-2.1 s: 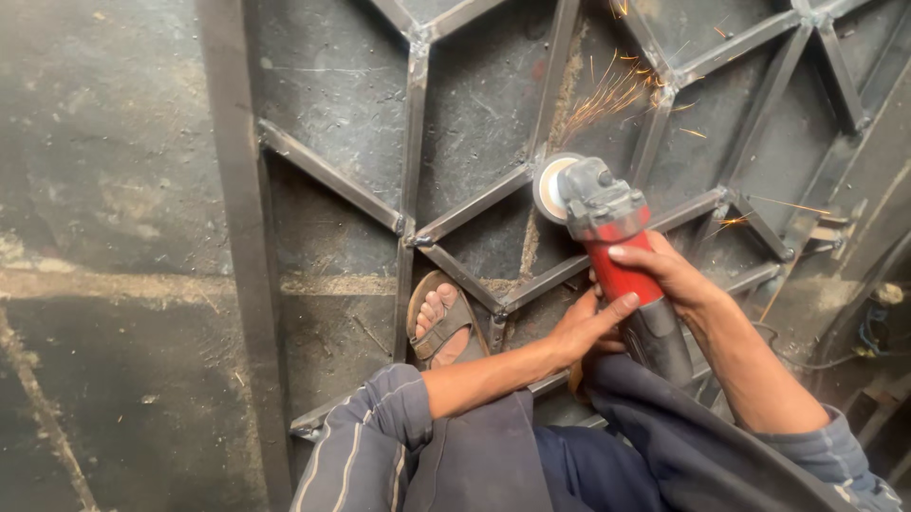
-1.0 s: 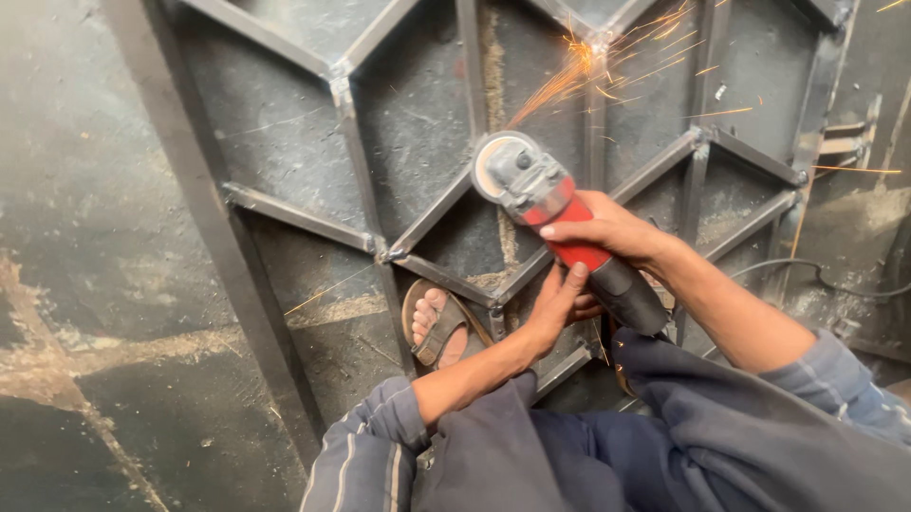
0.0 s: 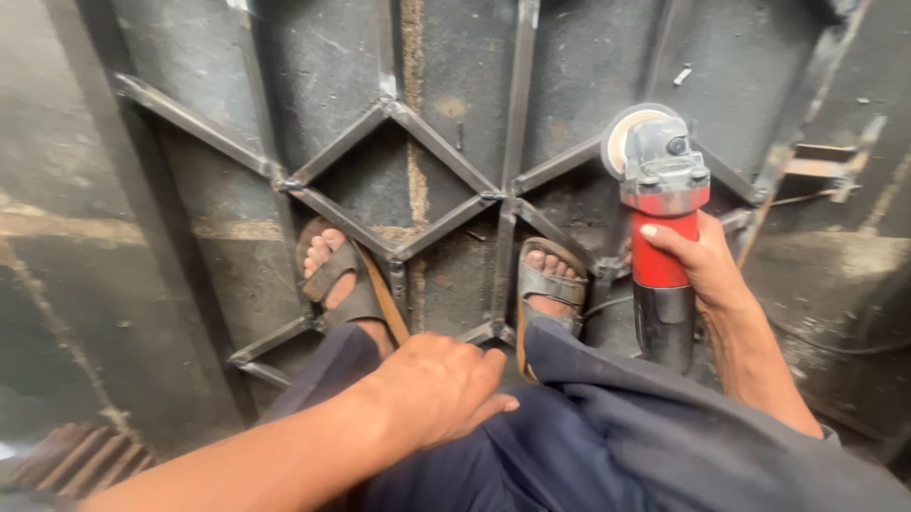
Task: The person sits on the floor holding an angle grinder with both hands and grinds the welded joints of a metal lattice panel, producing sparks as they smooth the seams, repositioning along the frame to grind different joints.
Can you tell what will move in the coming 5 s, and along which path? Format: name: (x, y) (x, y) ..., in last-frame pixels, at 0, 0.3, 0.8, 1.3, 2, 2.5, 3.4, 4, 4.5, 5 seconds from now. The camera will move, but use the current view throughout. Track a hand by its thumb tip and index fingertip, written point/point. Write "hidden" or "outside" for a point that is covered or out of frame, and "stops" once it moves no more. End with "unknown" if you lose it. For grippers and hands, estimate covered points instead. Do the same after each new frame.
red and grey angle grinder: (663, 235) (679, 237) (667, 249) (648, 252) (658, 235) (664, 233) (647, 261) (655, 241) (679, 252) (665, 239)
left hand: (510, 408)/(471, 377) (643, 325)/(613, 309) (668, 281)/(647, 253) (652, 276)/(625, 251) (651, 261)/(647, 247) (659, 255)/(649, 244) (672, 294)/(613, 276) (669, 277)/(617, 258) (677, 281)/(651, 268) (665, 265)/(642, 247)
right hand: (649, 230)/(640, 214) (664, 231)/(660, 218) (660, 243)/(650, 227) (642, 243)/(633, 231) (643, 232)/(646, 212) (650, 223)/(655, 198) (649, 249)/(637, 228) (653, 234)/(635, 221) (669, 243)/(660, 233) (652, 231)/(645, 219)

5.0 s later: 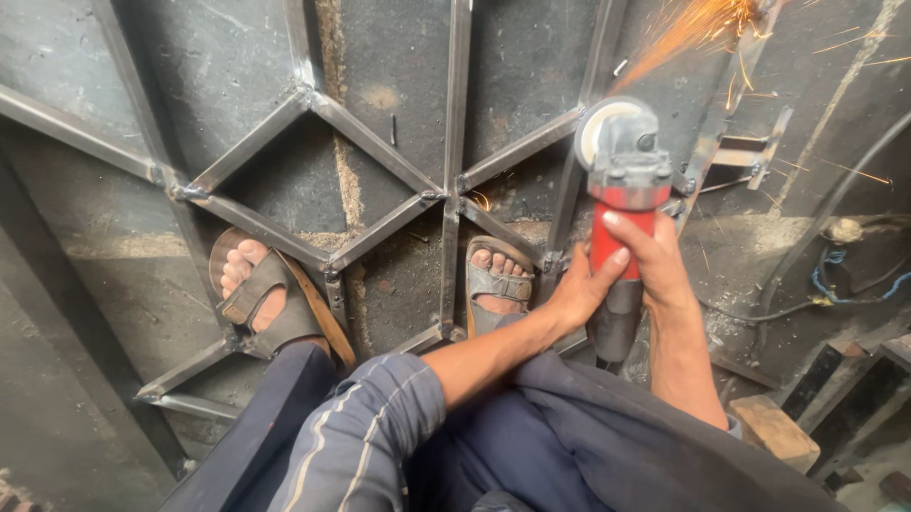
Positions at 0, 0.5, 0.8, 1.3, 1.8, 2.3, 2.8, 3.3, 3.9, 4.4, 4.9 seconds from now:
red and grey angle grinder: (622, 228) (612, 233) (615, 223) (636, 231) (630, 212) (631, 202) (638, 197) (624, 203) (624, 192) (620, 201) (614, 203)
left hand: (623, 254)/(596, 235) (624, 260)/(576, 248) (623, 256)/(578, 244) (629, 257)/(608, 249) (617, 235)/(611, 227) (614, 226)/(613, 218) (624, 223)/(617, 216) (614, 231)/(608, 220) (613, 223)/(606, 211) (608, 231)/(601, 214) (600, 225)/(603, 216)
right hand: (612, 221)/(603, 208) (613, 223)/(595, 211) (616, 216)/(603, 197) (623, 224)/(622, 207) (604, 206)/(614, 181) (606, 195)/(621, 168) (614, 192)/(623, 168) (603, 200)/(617, 171) (600, 191)/(616, 163) (594, 200)/(612, 173) (587, 198)/(605, 170)

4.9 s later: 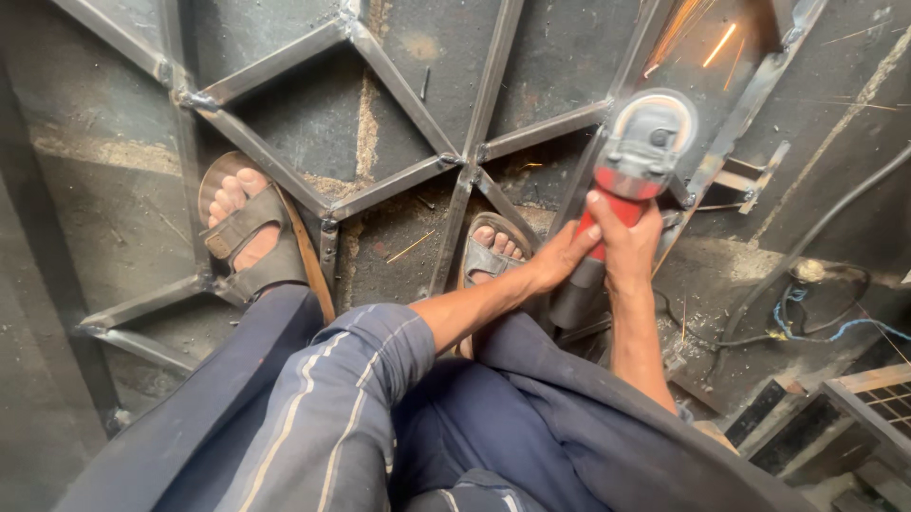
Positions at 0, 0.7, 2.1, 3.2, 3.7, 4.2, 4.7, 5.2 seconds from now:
red and grey angle grinder: (619, 208) (613, 196) (603, 160) (363, 122) (403, 144) (423, 173) (367, 164) (361, 180)
left hand: (601, 227)/(600, 223) (599, 222)/(592, 219) (508, 308)/(488, 257) (414, 229)/(410, 206) (410, 193)/(477, 179) (469, 205)/(501, 195) (352, 192)/(401, 160) (363, 211)/(388, 182)
right hand: (601, 194)/(619, 173) (593, 193)/(603, 175) (584, 150)/(582, 129) (323, 121)/(339, 112) unknown

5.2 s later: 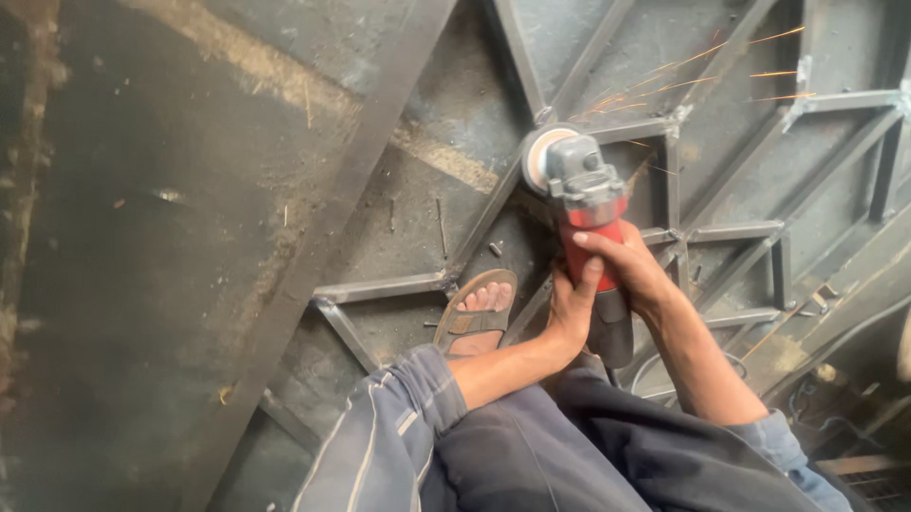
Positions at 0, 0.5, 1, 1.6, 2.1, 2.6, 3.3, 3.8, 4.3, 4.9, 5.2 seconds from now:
red and grey angle grinder: (592, 240) (601, 244) (610, 246) (603, 233) (624, 243) (599, 232) (600, 242) (597, 240) (601, 180) (597, 168) (627, 148)
left hand: (597, 266)/(574, 242) (605, 266)/(587, 251) (611, 272)/(604, 256) (600, 262)/(587, 231) (617, 266)/(610, 237) (597, 263)/(588, 236) (595, 267)/(580, 242) (591, 256)/(582, 223) (583, 203)/(599, 184) (582, 189)/(604, 164) (611, 175)/(632, 160)
right hand: (582, 238)/(571, 222) (590, 239)/(578, 225) (598, 246)/(585, 234) (589, 236)/(579, 222) (606, 242)/(601, 230) (586, 238)/(580, 223) (587, 241)/(574, 231) (581, 232)/(571, 218) (581, 183)/(582, 166) (575, 178)/(587, 145) (598, 160)/(601, 143)

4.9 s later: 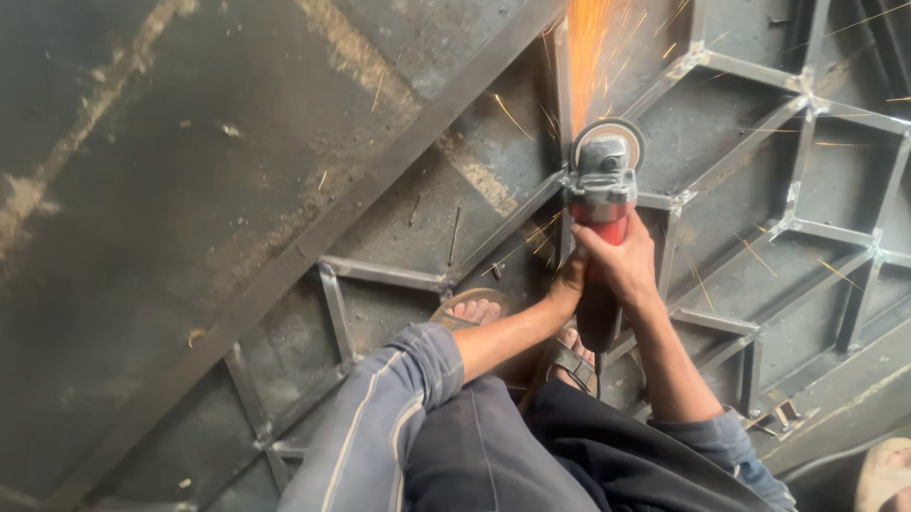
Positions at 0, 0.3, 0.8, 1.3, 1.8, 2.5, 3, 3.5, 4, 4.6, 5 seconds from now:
red and grey angle grinder: (601, 230) (630, 221) (636, 238) (615, 275) (614, 283) (616, 320) (587, 307) (584, 296) (580, 293) (582, 292) (588, 306)
left hand: (584, 245)/(607, 234) (611, 240)/(632, 237) (633, 256)/(639, 258) (627, 293)/(619, 285) (623, 303)/(609, 288) (631, 351)/(616, 333) (602, 335)/(588, 320) (596, 328)/(579, 314) (591, 326)/(576, 315) (588, 322)/(577, 306) (591, 331)/(590, 316)
right hand: (580, 230)/(596, 207) (604, 221)/(609, 210) (612, 235)/(614, 223) (608, 258)/(598, 250) (603, 271)/(592, 264) (600, 320)/(596, 304) (575, 307)/(568, 293) (574, 298)/(569, 281) (571, 297)/(564, 282) (573, 290)/(566, 276) (574, 303)/(572, 290)

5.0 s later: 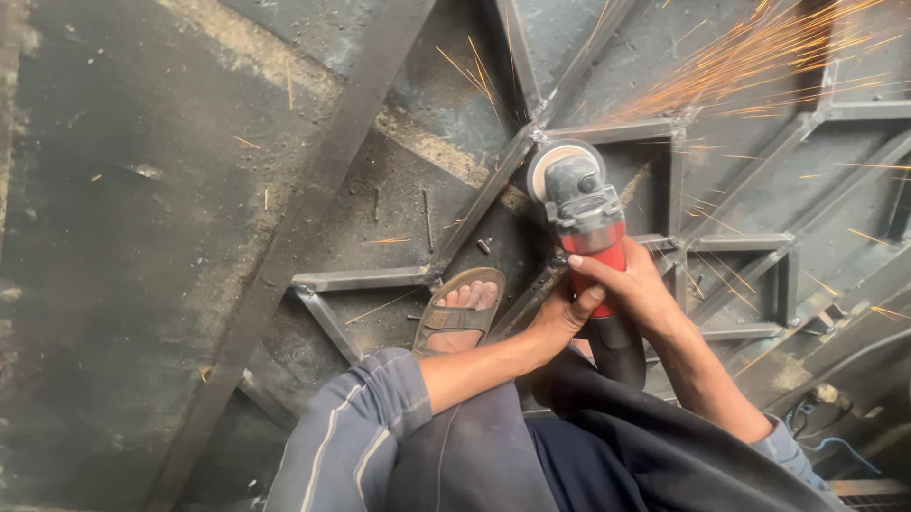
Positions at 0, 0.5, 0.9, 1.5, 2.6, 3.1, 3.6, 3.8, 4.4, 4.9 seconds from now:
red and grey angle grinder: (594, 257) (606, 250) (604, 245) (724, 332) (634, 330) (647, 317) (639, 312) (648, 314) (654, 319) (652, 322)
left hand: (599, 290)/(600, 261) (608, 273)/(609, 247) (609, 272)/(609, 249) (684, 429)/(680, 370) (615, 367)/(608, 355) (627, 352)/(609, 344) (624, 349)/(606, 337) (628, 351)/(610, 341) (634, 361)/(617, 351) (641, 369)/(617, 356)
right hand: (576, 260)/(574, 242) (591, 240)/(582, 224) (589, 239)/(582, 226) (707, 325)/(709, 299) (631, 315)/(642, 304) (645, 303)/(651, 290) (640, 300)/(649, 286) (644, 303)/(650, 289) (649, 308)/(651, 296) (650, 312)/(648, 298)

